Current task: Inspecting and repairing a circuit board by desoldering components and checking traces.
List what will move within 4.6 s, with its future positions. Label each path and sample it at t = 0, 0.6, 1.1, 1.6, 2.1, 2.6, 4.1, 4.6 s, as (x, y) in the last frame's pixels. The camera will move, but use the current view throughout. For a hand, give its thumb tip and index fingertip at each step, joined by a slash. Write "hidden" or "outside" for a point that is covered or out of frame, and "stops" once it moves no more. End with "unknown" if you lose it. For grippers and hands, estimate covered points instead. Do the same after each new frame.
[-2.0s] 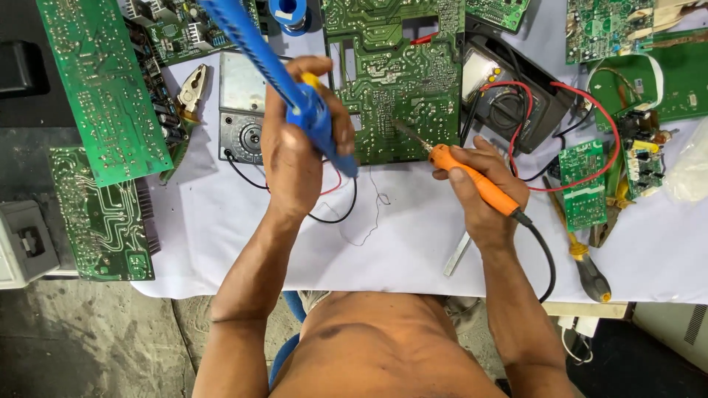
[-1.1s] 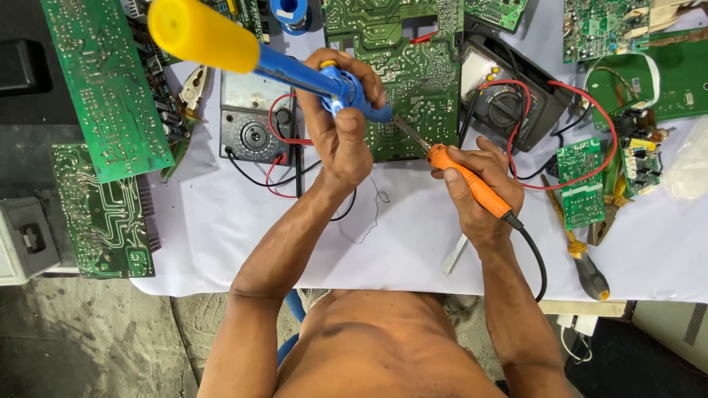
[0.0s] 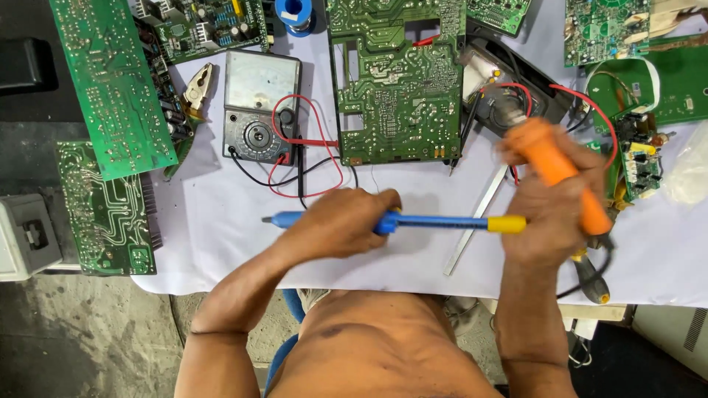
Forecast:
blue and yellow desoldering pump: (393, 222) (285, 74) (304, 80) (411, 237) (373, 172) (279, 77) (357, 140) (280, 79)
orange soldering iron: (544, 155) (458, 163) (463, 165) (477, 189) (525, 158) (459, 165) (492, 166) (455, 167)
left hand: (385, 237)/(395, 209) (289, 90)/(297, 47) (317, 105)/(322, 62) (400, 247)/(407, 226) (380, 198)/(381, 171) (279, 97)/(293, 47) (371, 177)/(365, 148) (280, 99)/(295, 51)
right hand: (556, 188)/(538, 141) (453, 163)/(455, 146) (465, 167)/(469, 148) (476, 222)/(466, 177) (521, 161)/(525, 135) (452, 166)/(455, 149) (489, 167)/(494, 147) (451, 168)/(455, 152)

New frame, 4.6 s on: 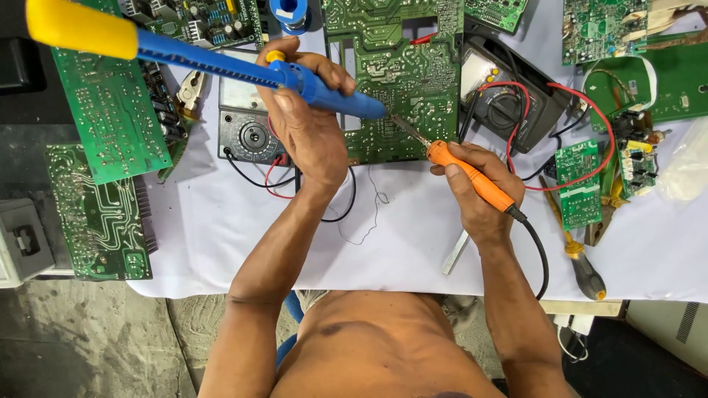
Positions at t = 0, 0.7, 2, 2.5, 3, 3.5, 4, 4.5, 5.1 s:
blue and yellow desoldering pump: (279, 77) (390, 201) (279, 79) (279, 100) (416, 246) (319, 119) (268, 79) (298, 85) (419, 248)
orange soldering iron: (456, 166) (639, 168) (457, 170) (510, 166) (426, 211) (490, 166) (441, 176) (438, 181) (440, 203)
left hand: (280, 98)/(294, 49) (395, 217)/(393, 179) (277, 98)/(299, 53) (300, 125)/(313, 77) (409, 252)/(413, 237) (355, 148)/(346, 122) (262, 98)/(283, 47) (303, 112)/(313, 67) (404, 257)/(412, 233)
right hand: (452, 167)/(455, 151) (633, 216)/(642, 159) (450, 173)/(455, 152) (511, 179)/(520, 148) (450, 240)/(437, 188) (488, 173)/(495, 146) (435, 178)/(441, 160) (435, 183)/(440, 165) (461, 233)/(449, 182)

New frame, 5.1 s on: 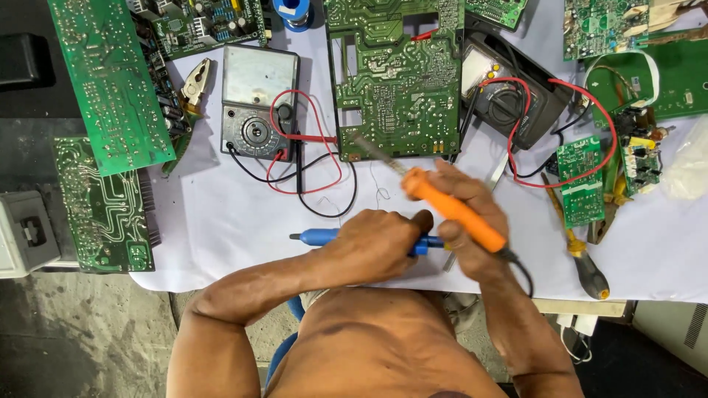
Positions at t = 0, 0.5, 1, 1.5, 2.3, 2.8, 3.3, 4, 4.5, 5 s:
blue and yellow desoldering pump: (418, 243) (335, 121) (266, 87) (305, 113) (219, 123) (241, 125) (244, 118) (252, 105) (245, 107) (245, 107)
orange soldering iron: (437, 197) (494, 163) (441, 170) (436, 172) outside outside outside outside hidden hidden
long metal tweezers: (491, 182) (491, 182) (491, 182) (491, 182) (491, 182) (491, 182) (491, 182) (491, 182) (491, 182) (479, 219)
left hand: (404, 253)/(412, 230) (359, 162)/(354, 134) (266, 112)/(278, 54) (318, 140)/(318, 82) (248, 131)/(201, 102) (262, 136)/(200, 92) (256, 137)/(224, 98) (263, 119)/(232, 79) (292, 135)/(287, 118) (373, 177)/(372, 164)
right hand: (458, 227)/(447, 177) (491, 163)/(497, 143) (435, 174)/(441, 154) (429, 173)/(436, 156) outside unknown

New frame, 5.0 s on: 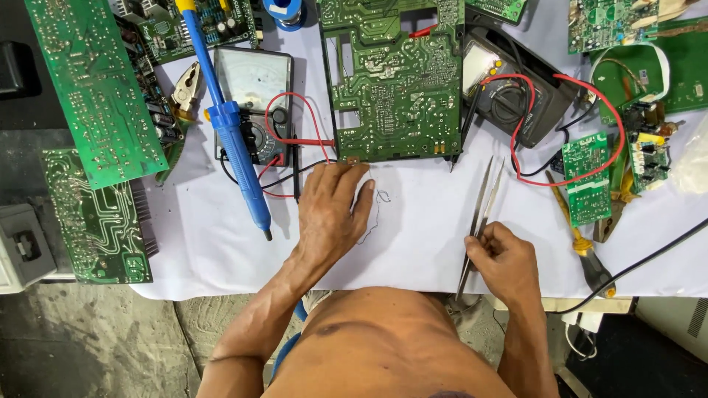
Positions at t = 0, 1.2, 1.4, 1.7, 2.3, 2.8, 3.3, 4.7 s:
long metal tweezers: (479, 221) (445, 142) (433, 138) (446, 139) (444, 134) (450, 136) (450, 137) (440, 137)
left hand: (369, 180)/(367, 167) (348, 73)/(310, 41) (347, 68)/(316, 35) (345, 66)/(318, 30) (345, 65)/(319, 31) stops
right hand: (472, 240)/(480, 250) (407, 122)/(412, 109) (407, 117)/(404, 106) (411, 122)/(411, 114) (413, 115)/(415, 108) (415, 117)/(419, 110) (410, 118)/(411, 110) (407, 117)/(409, 104)

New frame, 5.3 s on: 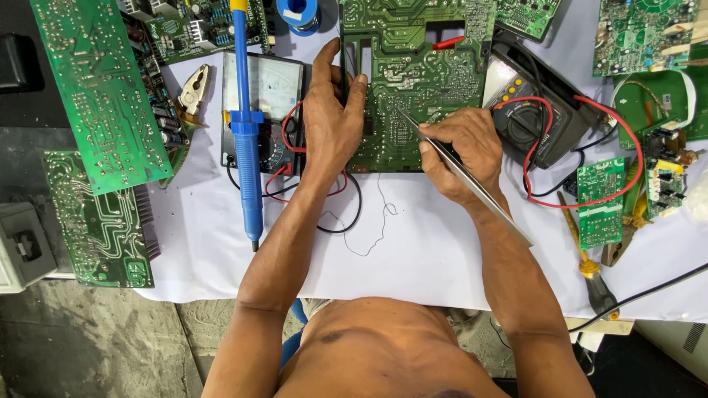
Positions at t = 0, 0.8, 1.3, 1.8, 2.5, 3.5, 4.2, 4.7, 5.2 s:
red multimeter probe: (300, 149) (300, 149) (300, 149) (300, 149) (300, 149) (300, 149) (300, 178) (328, 289) (350, 110)
left hand: (360, 78)/(336, 42) (360, 78)/(337, 42) (360, 77)/(336, 42) (362, 77)/(338, 44) (360, 75)/(341, 36) (335, 97)/(329, 77) (309, 184)/(290, 137) (329, 304)/(347, 302) (356, 113)/(364, 95)

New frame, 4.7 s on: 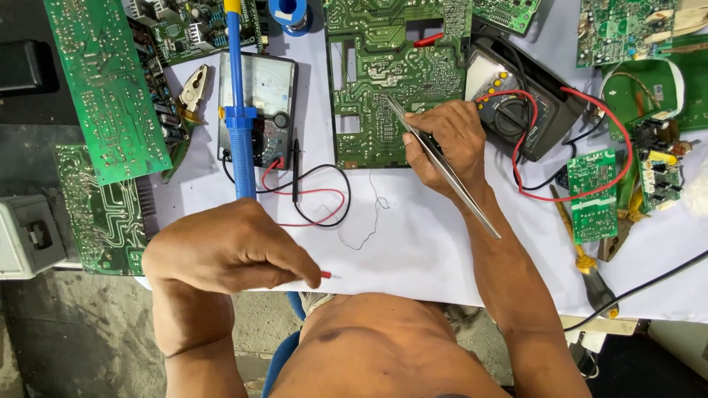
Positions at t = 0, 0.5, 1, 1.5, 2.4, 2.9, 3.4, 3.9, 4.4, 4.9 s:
red multimeter probe: (304, 271) (333, 105) (341, 104) (342, 104) (331, 118) (339, 107) (346, 113) (348, 118) stops
left hand: (302, 284)/(321, 283) (337, 107)/(344, 90) (346, 101)/(350, 94) (344, 98)/(353, 94) (337, 115)/(344, 110) (339, 106)/(346, 98) (354, 110)/(357, 102) (364, 112)/(361, 104) stops
right hand: (407, 133)/(410, 124) (401, 134)/(402, 124) (395, 128)/(397, 120) (397, 126)/(396, 117) (393, 128)/(394, 119) (395, 129)/(395, 120) (402, 127)/(400, 119) (405, 129)/(401, 122) (403, 123)/(401, 116) (400, 125)/(398, 116)

